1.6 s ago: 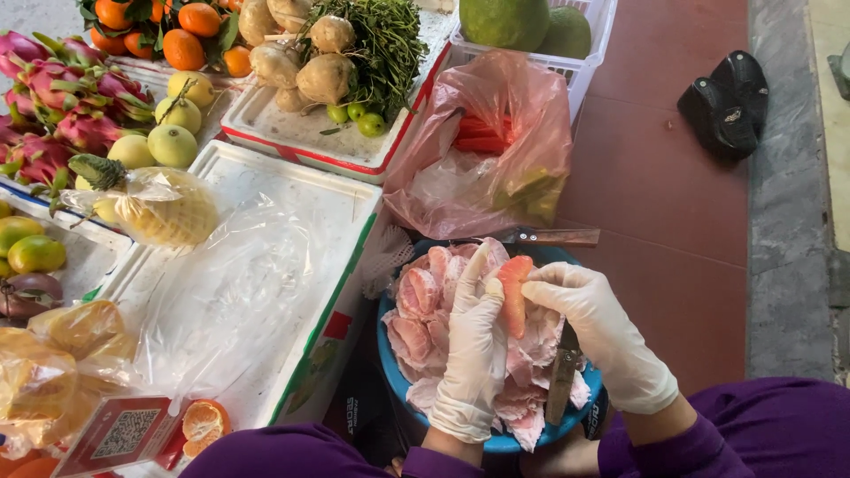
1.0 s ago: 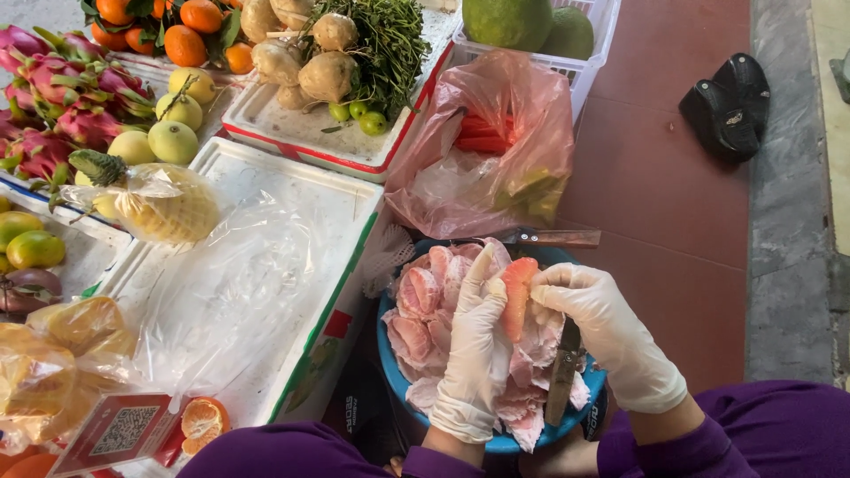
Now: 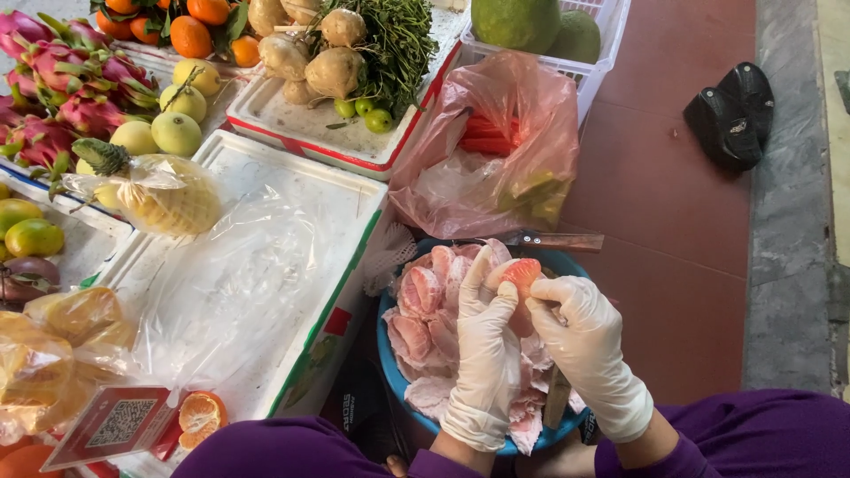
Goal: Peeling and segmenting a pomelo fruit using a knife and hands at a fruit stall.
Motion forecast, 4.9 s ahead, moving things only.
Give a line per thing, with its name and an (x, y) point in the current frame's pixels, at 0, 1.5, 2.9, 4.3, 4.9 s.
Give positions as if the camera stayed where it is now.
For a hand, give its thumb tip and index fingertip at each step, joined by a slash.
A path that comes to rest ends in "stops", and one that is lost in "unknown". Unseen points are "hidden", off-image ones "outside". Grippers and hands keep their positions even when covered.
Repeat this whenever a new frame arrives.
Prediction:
peeled pink pomelo segment: (519, 288) (512, 291) (492, 288) (498, 291) (501, 289)
left hand: (510, 293)/(487, 253) (497, 290)/(486, 252) (478, 287)/(468, 248) (481, 285)/(475, 251) (483, 284)/(478, 252)
right hand: (532, 306)/(537, 291) (540, 303)/(536, 289) (555, 329)/(547, 327) (527, 306)/(518, 294) (524, 309)/(517, 296)

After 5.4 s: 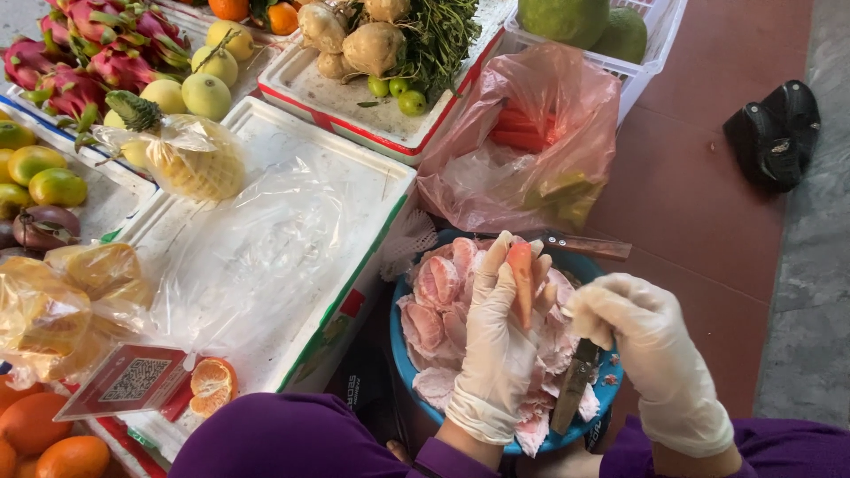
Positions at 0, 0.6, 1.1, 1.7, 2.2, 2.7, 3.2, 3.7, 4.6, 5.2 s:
peeled pink pomelo segment: (522, 281) (527, 280) (544, 285) (511, 293) (507, 291) (505, 297) (495, 293) (494, 295) (518, 307) (532, 305)
dark-bladed knife with wooden handle: (579, 374) (579, 374) (579, 374) (579, 374) (587, 361) (622, 396) (559, 398) (562, 393) (551, 384) (546, 373)
left hand: (504, 274)/(502, 239) (507, 271)/(522, 241) (524, 277)/(536, 251) (483, 263)/(509, 242) (475, 255)/(501, 242) (472, 256)/(502, 253) (459, 262)/(489, 259) (461, 270)/(485, 261) (490, 278)/(519, 269) (520, 288)/(544, 280)
right hand: (590, 296)/(577, 306) (599, 310)/(590, 289) (561, 299)/(566, 244) (614, 329)/(653, 277) (562, 370)/(608, 322) (622, 374)/(626, 327) (569, 426)/(567, 339) (571, 418)/(570, 336) (557, 411)/(552, 321) (554, 402)/(546, 335)

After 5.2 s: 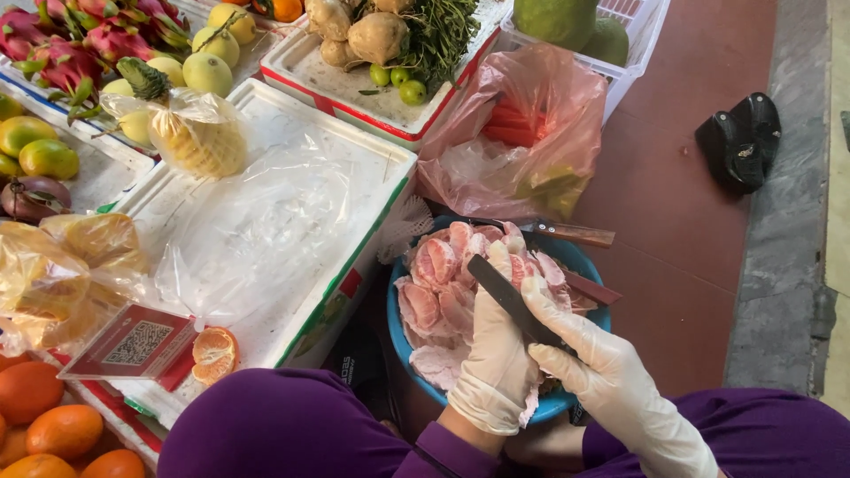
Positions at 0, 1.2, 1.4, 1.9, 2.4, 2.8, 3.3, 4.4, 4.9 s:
peeled pink pomelo segment: (519, 272) (505, 265) (524, 274) (537, 307) (552, 303) (555, 312) (514, 273) (495, 260) (478, 221)
dark-bladed knife with wooden handle: (534, 328) (549, 338) (559, 328) (577, 310) (611, 275) (642, 255) (575, 306) (515, 338) (515, 338)
left hand: (509, 256)/(530, 251) (503, 240)/(531, 233) (530, 247)/(558, 242) (534, 247)/(562, 244) (555, 260)/(580, 257) (559, 268)/(588, 267) (501, 239)/(524, 226) (493, 257)/(490, 236) (383, 232)/(388, 209)
right hand: (538, 362)/(532, 302) (549, 380)/(562, 296) (545, 367)/(556, 281) (579, 332)/(549, 286) (633, 293)/(599, 257) (672, 280)/(633, 233) (575, 318)/(584, 293) (524, 285)/(516, 245) (484, 219)/(469, 201)

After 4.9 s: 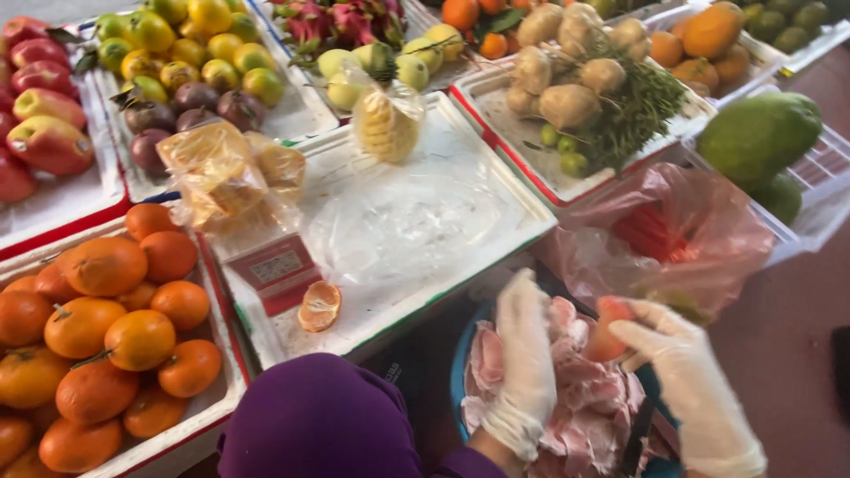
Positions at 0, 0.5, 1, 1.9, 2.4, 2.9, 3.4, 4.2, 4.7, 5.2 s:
peeled pink pomelo segment: (608, 328) (439, 194) (459, 205) (453, 222) stops
dark-bladed knife with wooden handle: (635, 445) hidden hidden hidden hidden hidden (637, 477) outside outside outside
pomelo segment with pale membrane: hidden hidden hidden hidden hidden hidden hidden hidden (636, 342) (611, 373)
left hand: (526, 296)/(534, 276) (345, 231)/(363, 223) (379, 237)/(390, 224) (381, 221)/(389, 218) (400, 219)/(418, 218) (636, 296)/(659, 269) (575, 314)/(578, 306) (618, 392)/(621, 373) (639, 335)/(642, 332) (610, 358)/(623, 358)
right hand: (622, 333)/(611, 306) (434, 191)/(428, 168) (449, 195)/(458, 218) (455, 215)/(452, 204) (454, 217)/(451, 200) (549, 281)/(524, 277) outside/(656, 446) (670, 458)/(675, 423) (668, 452)/(649, 418) outside/(662, 427)

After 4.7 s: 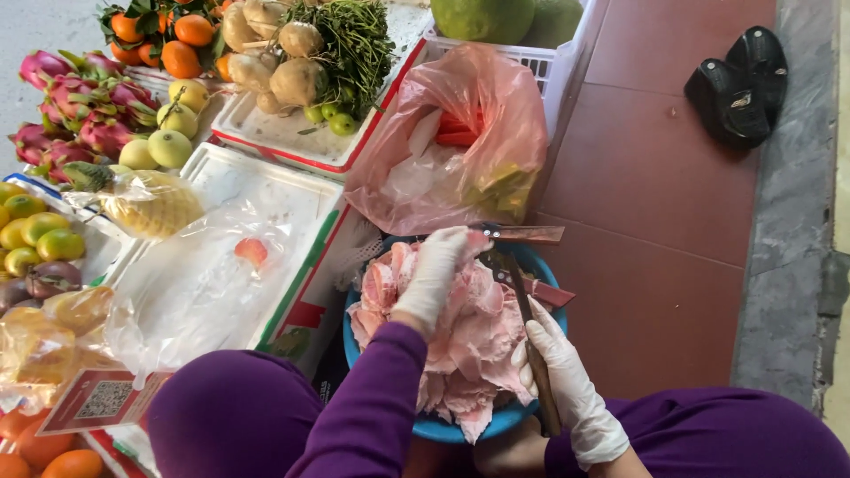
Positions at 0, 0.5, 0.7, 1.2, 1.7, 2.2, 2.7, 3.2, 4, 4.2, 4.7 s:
dark-bladed knife with wooden handle: (530, 339) (510, 365) (498, 376) (468, 388) (466, 387) (465, 378) (469, 374) (467, 346) (489, 374) (480, 363) (466, 343)
pomelo segment with pale membrane: (473, 244) (437, 296) (426, 298) (402, 304) (408, 300) (424, 301) (433, 308) (436, 330) (436, 315) (447, 315) (447, 339)
left hand: (467, 239)/(476, 232) (427, 286)/(442, 276) (415, 288)/(426, 276) (379, 291)/(390, 264) (383, 288)/(394, 262) (400, 290)/(411, 276) (411, 289)/(429, 276) (434, 293)/(452, 289) (418, 294)/(440, 282) (431, 294)/(445, 287) (438, 298)/(456, 289)
right hand: (538, 322)/(526, 299) (520, 352)/(496, 314) (514, 358)/(483, 346) (464, 409)/(466, 345) (464, 408)/(468, 342) (455, 398)/(465, 326) (465, 397)/(473, 324) (466, 370)/(462, 318) (488, 401)/(502, 318) (475, 392)/(494, 308) (467, 372)/(468, 303)

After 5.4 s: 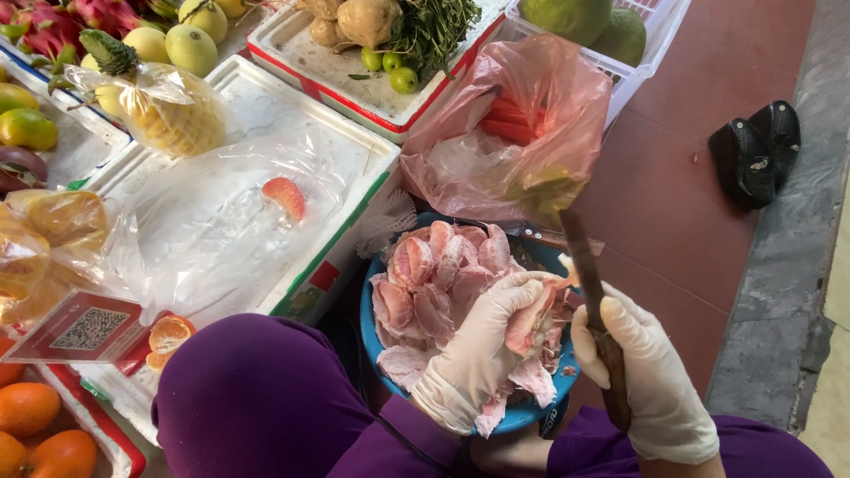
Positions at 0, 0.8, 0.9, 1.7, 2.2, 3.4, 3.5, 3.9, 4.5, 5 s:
dark-bladed knife with wooden handle: (595, 312) (588, 314) (566, 341) (533, 351) (541, 366) stops
pomelo segment with pale membrane: (530, 319) (525, 336) (496, 297) (487, 276) (502, 282) (515, 276) (520, 279) (507, 274) (515, 285) (525, 279)
left hand: (534, 292)/(550, 277) (535, 305)/(554, 312) (505, 269)/(503, 296) (477, 249)/(499, 251) (490, 259)/(499, 262) (532, 266)/(531, 260) (530, 268)/(525, 262) (530, 266)/(512, 253) (522, 269)/(518, 254) (537, 288)/(531, 251)
right hand: (605, 298)/(565, 294) (594, 281)/(567, 281) (560, 302)/(547, 298) (531, 321)/(533, 304) (513, 300)/(509, 291) (534, 287)/(531, 282) (539, 285)/(536, 281) (513, 306)/(517, 298) (532, 307)/(533, 297) (543, 282)/(541, 277)

